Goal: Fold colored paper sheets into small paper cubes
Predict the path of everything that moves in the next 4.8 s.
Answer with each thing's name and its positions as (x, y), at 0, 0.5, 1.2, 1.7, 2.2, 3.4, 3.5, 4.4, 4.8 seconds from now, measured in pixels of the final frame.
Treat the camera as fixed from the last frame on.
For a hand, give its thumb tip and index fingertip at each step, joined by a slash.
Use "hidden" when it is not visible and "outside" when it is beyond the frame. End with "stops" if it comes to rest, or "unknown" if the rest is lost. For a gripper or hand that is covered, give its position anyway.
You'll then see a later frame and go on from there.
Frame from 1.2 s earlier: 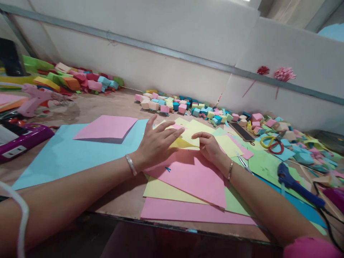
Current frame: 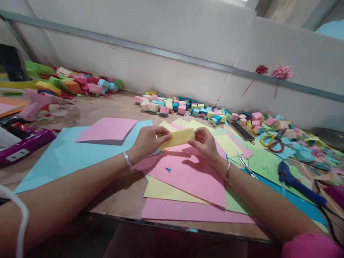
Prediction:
small creased yellow paper square: (178, 138) (179, 142) (178, 158) (180, 159) (180, 159) (178, 161) (177, 162) (183, 159) (182, 160)
left hand: (171, 137)/(170, 138) (173, 138)/(173, 143) (170, 150)/(174, 152) (172, 154)/(175, 154) (170, 155)/(173, 162) (174, 159)/(176, 164) (174, 159)/(174, 164) (177, 164)/(173, 162) (176, 163)/(174, 162)
right hand: (189, 142)/(194, 134) (192, 137)/(193, 141) (189, 147)/(189, 150) (189, 150)/(190, 152) (189, 151)/(190, 152) (187, 158)/(188, 165) (188, 161)/(187, 167) (198, 175)/(191, 164) (206, 170)/(198, 158)

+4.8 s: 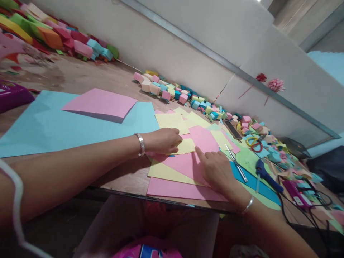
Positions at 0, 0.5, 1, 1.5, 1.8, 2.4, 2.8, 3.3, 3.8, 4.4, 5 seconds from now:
small creased yellow paper square: (183, 147) (184, 148) (184, 148) (184, 148) (184, 147) (180, 147) (185, 126) (187, 124) (189, 151) (189, 149) (190, 147)
left hand: (177, 150)/(175, 148) (175, 149)/(179, 152) (174, 150)/(179, 150) (172, 152)/(178, 150) (176, 149)/(176, 151) (171, 122)/(179, 120) (183, 119)/(182, 111) (183, 123)/(181, 122) (177, 158)/(175, 155) (180, 145)/(178, 147) (180, 143)/(179, 144)
right hand: (204, 158)/(197, 148) (185, 162)/(181, 156) (176, 166)/(174, 165) (176, 167)/(172, 162) (207, 158)/(204, 154) (189, 143)/(187, 142) (195, 132)/(197, 132) (199, 130)/(201, 131) (202, 158)/(195, 157) (196, 153)/(202, 155) (197, 153)/(199, 143)

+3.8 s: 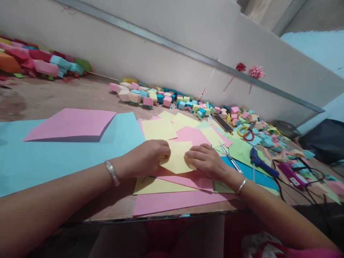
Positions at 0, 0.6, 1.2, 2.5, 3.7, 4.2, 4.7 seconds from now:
left hand: (166, 168)/(163, 165) (167, 153)/(166, 155) (167, 151)/(166, 152) (168, 151)/(171, 155) (172, 154)/(176, 158) (172, 157)/(175, 160) (173, 158)/(173, 162)
right hand: (192, 162)/(185, 162) (186, 157)/(192, 159) (187, 158)/(186, 146) (189, 152)/(188, 156) (185, 153)/(186, 158) (178, 159)/(178, 162) (183, 166)/(186, 169)

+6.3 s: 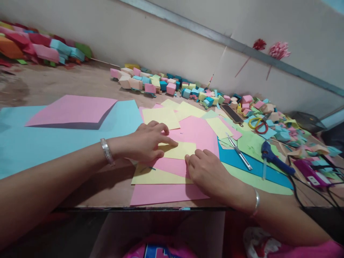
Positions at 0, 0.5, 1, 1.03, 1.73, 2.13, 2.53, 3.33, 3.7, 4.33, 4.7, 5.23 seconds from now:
small creased yellow paper square: (178, 150) (176, 150) (177, 149) (177, 149) (176, 150) (182, 107) (172, 113) (174, 119) (179, 125) (181, 123) (182, 123) (179, 122)
left hand: (161, 151)/(176, 147) (159, 152)/(176, 148) (166, 157)/(174, 148) (165, 157)/(174, 148) (168, 126)/(172, 123) (162, 87)/(164, 93) (165, 108)/(170, 108) (168, 127)/(171, 127) (168, 126)/(170, 130) (170, 131)/(169, 136) (167, 132)/(171, 140) (171, 136)/(166, 145)
right hand: (190, 164)/(190, 168) (175, 167)/(170, 162) (193, 160)/(188, 159) (192, 160)/(188, 160) (189, 146)/(184, 140) (196, 103)/(191, 106) (183, 116)/(181, 118) (182, 130)/(176, 129) (184, 141)/(183, 143) (187, 133)/(190, 138) (186, 131)/(192, 135) (183, 133)/(192, 137)

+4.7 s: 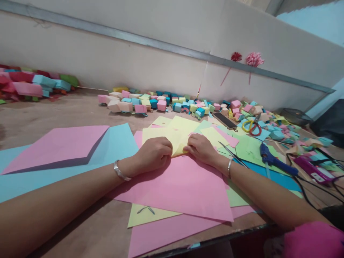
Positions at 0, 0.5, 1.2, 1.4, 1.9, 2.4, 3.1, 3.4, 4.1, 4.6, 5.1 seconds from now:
left hand: (164, 153)/(169, 161) (169, 158)/(164, 168) (167, 156)/(172, 164) (170, 157)/(170, 165) (164, 155)/(172, 163) (170, 157)/(175, 164) (178, 156)/(183, 160) (177, 157)/(182, 160) (177, 158)/(180, 159) (170, 150)/(168, 157) (171, 157)/(173, 162)
right hand: (183, 148)/(190, 151) (181, 150)/(190, 153) (181, 150)/(191, 151) (181, 150)/(192, 151) (181, 148)/(191, 151) (181, 149)/(191, 151) (181, 149)/(191, 151) (183, 152)/(191, 149) (195, 140)/(187, 135) (189, 155)/(186, 158) (192, 155)/(192, 157)

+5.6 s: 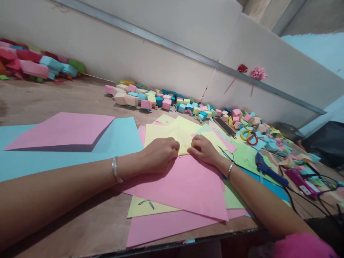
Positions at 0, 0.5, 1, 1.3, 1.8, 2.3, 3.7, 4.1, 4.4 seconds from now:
left hand: (173, 155)/(173, 161) (171, 157)/(174, 163) (179, 161)/(179, 161) (178, 161)/(177, 162) (179, 161)/(178, 163) (182, 161)/(179, 162) (173, 155)/(171, 161) (173, 157)/(170, 163) (177, 158)/(171, 161)
right hand: (189, 149)/(195, 152) (187, 149)/(196, 151) (187, 149)/(196, 151) (187, 149)/(193, 149) (194, 151)/(198, 148) (195, 151)/(198, 149) (187, 149)/(192, 153) stops

